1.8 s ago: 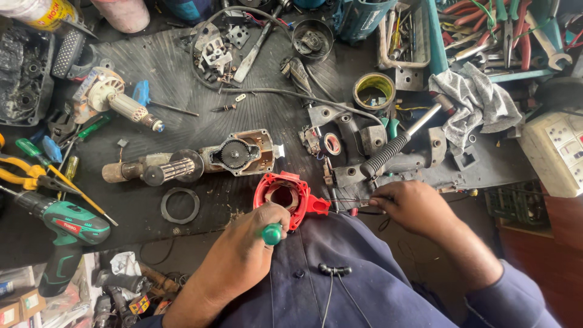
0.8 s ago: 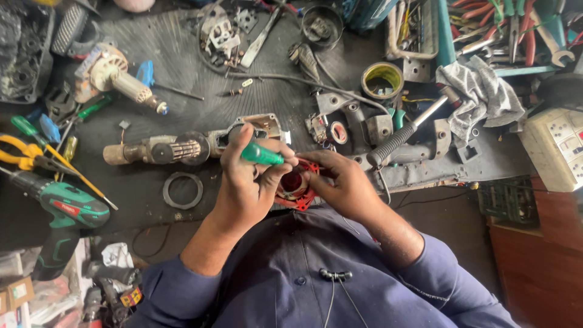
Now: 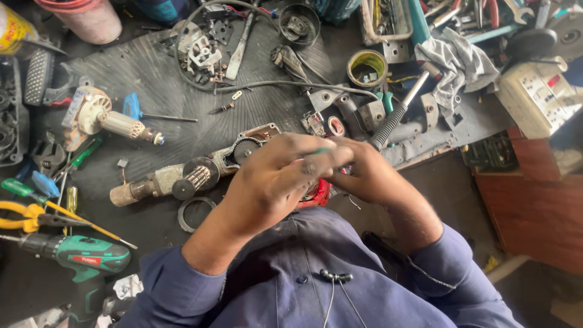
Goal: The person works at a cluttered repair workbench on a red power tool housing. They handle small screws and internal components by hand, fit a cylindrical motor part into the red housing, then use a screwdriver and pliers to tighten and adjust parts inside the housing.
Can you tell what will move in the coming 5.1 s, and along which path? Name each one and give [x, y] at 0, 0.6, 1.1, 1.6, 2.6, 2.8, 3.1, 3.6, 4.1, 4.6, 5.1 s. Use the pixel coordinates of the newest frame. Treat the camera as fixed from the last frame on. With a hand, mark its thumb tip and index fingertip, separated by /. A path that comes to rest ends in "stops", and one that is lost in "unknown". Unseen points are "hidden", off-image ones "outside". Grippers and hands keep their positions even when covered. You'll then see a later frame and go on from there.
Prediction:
red power tool housing: [312, 191] [306, 196] [315, 192] [331, 187] [318, 186] [317, 190] [326, 188] [322, 177] [322, 182] [327, 183] [308, 196]
short green-handled screwdriver: [321, 152] [304, 149] [321, 163] [338, 177] [320, 161] [319, 164] [318, 169] hidden hidden hidden hidden
left hand: [328, 171]/[350, 148] [310, 169]/[324, 148] [328, 168]/[334, 139] [353, 180]/[351, 151] [336, 169]/[331, 134] [319, 167]/[333, 147] [317, 176]/[331, 165] [318, 168]/[329, 169] [335, 155]/[340, 160] [343, 174]/[331, 184] [333, 150]/[324, 165]
right hand: [323, 175]/[315, 151] [307, 167]/[307, 152] [310, 168]/[302, 155] [319, 181]/[318, 162] [299, 172]/[307, 151] [313, 177]/[308, 160] [315, 174]/[313, 163] [303, 185]/[298, 160] [308, 196]/[298, 168] [307, 187]/[297, 165] [303, 182]/[302, 170]

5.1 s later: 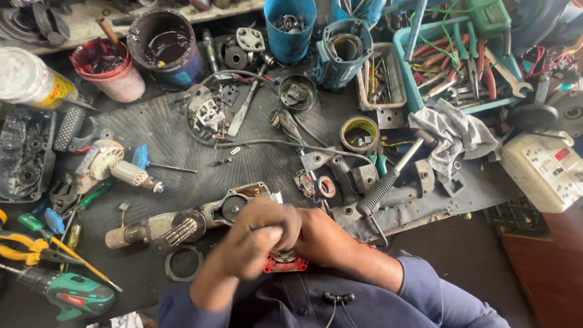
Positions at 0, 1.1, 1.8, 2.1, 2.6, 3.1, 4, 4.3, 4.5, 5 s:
red power tool housing: [286, 259] [296, 263] [267, 239] [267, 239] [267, 239] [302, 265] [305, 242] [297, 236] [307, 248] [300, 243]
short green-handled screwdriver: hidden hidden hidden hidden hidden hidden hidden [283, 250] [284, 245] [289, 231]
left hand: [290, 230]/[284, 242] [299, 248]/[292, 257] [296, 233]/[302, 232] [296, 219]/[302, 230] [320, 245]/[322, 247] [289, 261]/[287, 266] [294, 263]/[287, 268] [297, 246]/[300, 241] [293, 238]/[295, 245] [284, 218]/[293, 222]
right hand: [284, 243]/[285, 230] [287, 247]/[284, 232] [286, 242]/[282, 230] [286, 240]/[285, 229] [289, 243]/[279, 225] [287, 254]/[277, 226] [285, 263]/[280, 221] stops

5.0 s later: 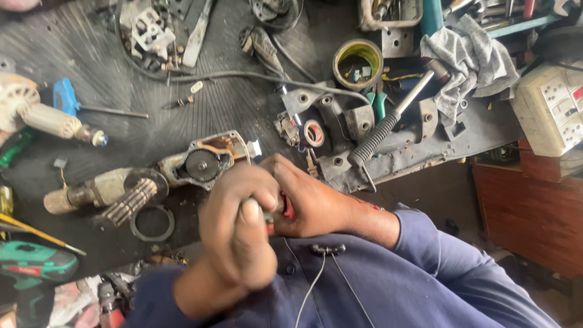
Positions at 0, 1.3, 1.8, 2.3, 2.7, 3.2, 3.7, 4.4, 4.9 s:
red power tool housing: [283, 208] [288, 217] [279, 223] [280, 224] [281, 225] [274, 205] [266, 208] stops
short green-handled screwdriver: [268, 219] hidden [259, 199] [256, 190] [254, 185] [252, 179] [148, 247] [86, 249] [54, 219]
left hand: [261, 203]/[273, 204] [273, 215]/[280, 219] [257, 216]/[269, 214] [285, 221]/[264, 186] [265, 204]/[262, 181] [256, 197]/[258, 180] [134, 273]/[129, 269] [116, 271]/[86, 257] outside
right hand: [264, 229]/[258, 180] [288, 190]/[269, 179] [285, 183]/[255, 146] [271, 256]/[304, 220] [249, 233]/[272, 223] [353, 280]/[270, 157] [348, 244]/[394, 235] [274, 285]/[286, 292] [287, 298]/[295, 303]

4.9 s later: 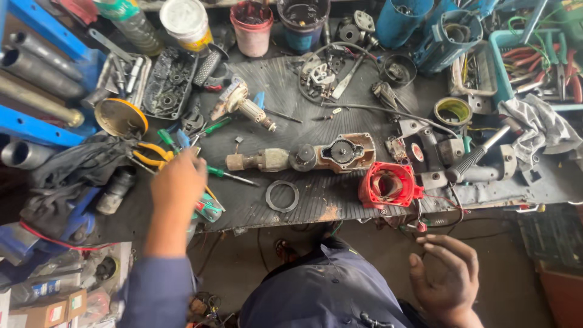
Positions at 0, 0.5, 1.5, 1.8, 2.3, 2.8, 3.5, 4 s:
long green-handled screwdriver: [202, 134] [215, 124] [153, 149] [171, 147] [172, 142] [174, 135] [326, 260] [342, 282]
green screwdriver with yellow shaft: [169, 143] [169, 143] [169, 143] [196, 171] [200, 179] [214, 139] [209, 147] [209, 147]
left hand: [204, 158]/[195, 149] [226, 125]/[215, 119] [165, 144]/[161, 136] [186, 149]/[184, 139] [198, 134]/[191, 136] [192, 157]/[184, 150] [324, 271]/[323, 242] [351, 287]/[339, 270]
right hand: [411, 250]/[427, 242] [398, 251]/[406, 239] [400, 231]/[410, 219] [393, 234]/[403, 222] [405, 251]/[416, 242] [403, 246]/[412, 235] [376, 239]/[379, 230] [408, 211]/[400, 173]

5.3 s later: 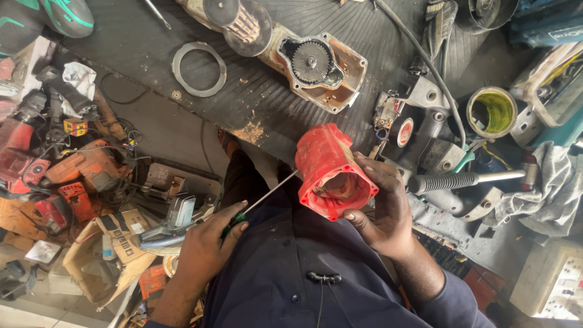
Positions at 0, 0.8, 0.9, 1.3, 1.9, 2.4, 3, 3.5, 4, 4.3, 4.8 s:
red power tool housing: [333, 173] [331, 174] [328, 173] [326, 174] [333, 165] [331, 160] [333, 162] [327, 152] [337, 160] [334, 157] [332, 154]
long green-handled screwdriver: [251, 209] [190, 234] [202, 262] [228, 253] [271, 237] [310, 222] hidden hidden hidden [319, 185] hidden
left hand: [247, 225]/[242, 202] [175, 253]/[166, 228] [173, 287]/[163, 262] [285, 250]/[294, 226] [319, 222]/[312, 211] [307, 249]/[310, 223] [310, 217]/[311, 206] [327, 225]/[324, 219] [317, 211]/[318, 202] [301, 223]/[305, 201] [329, 212]/[315, 204]
right hand: [344, 216]/[366, 170] [341, 216]/[364, 169] [336, 216]/[361, 167] [329, 219]/[355, 167] [336, 218]/[360, 161] [340, 202]/[364, 145] [338, 212]/[361, 158] [344, 201]/[355, 153] [347, 206]/[366, 150] [347, 196]/[366, 141] [342, 195]/[360, 143]

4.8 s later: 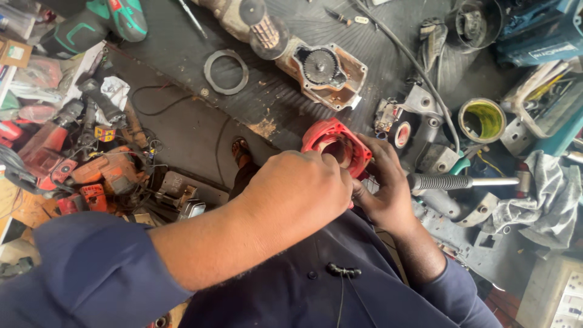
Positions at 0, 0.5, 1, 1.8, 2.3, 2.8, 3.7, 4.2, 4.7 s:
red power tool housing: [335, 149] [337, 153] [343, 162] [325, 138] [346, 135] [329, 139] stops
long green-handled screwdriver: hidden hidden hidden hidden [290, 106] [120, 52] [154, 64] outside [51, 12]
left hand: [328, 187]/[317, 180] [316, 177]/[315, 169] [317, 174]/[308, 162] [313, 121]/[327, 123] [300, 104]/[323, 96] [103, 59]/outside [177, 69]/[160, 48] outside outside
right hand: [342, 181]/[360, 136] [342, 186]/[360, 138] [337, 187]/[356, 142] [337, 157]/[373, 134] [280, 159]/[301, 134] [417, 145]/[433, 133] [418, 119]/[429, 104] [423, 151]/[441, 137] [399, 195]/[414, 192]

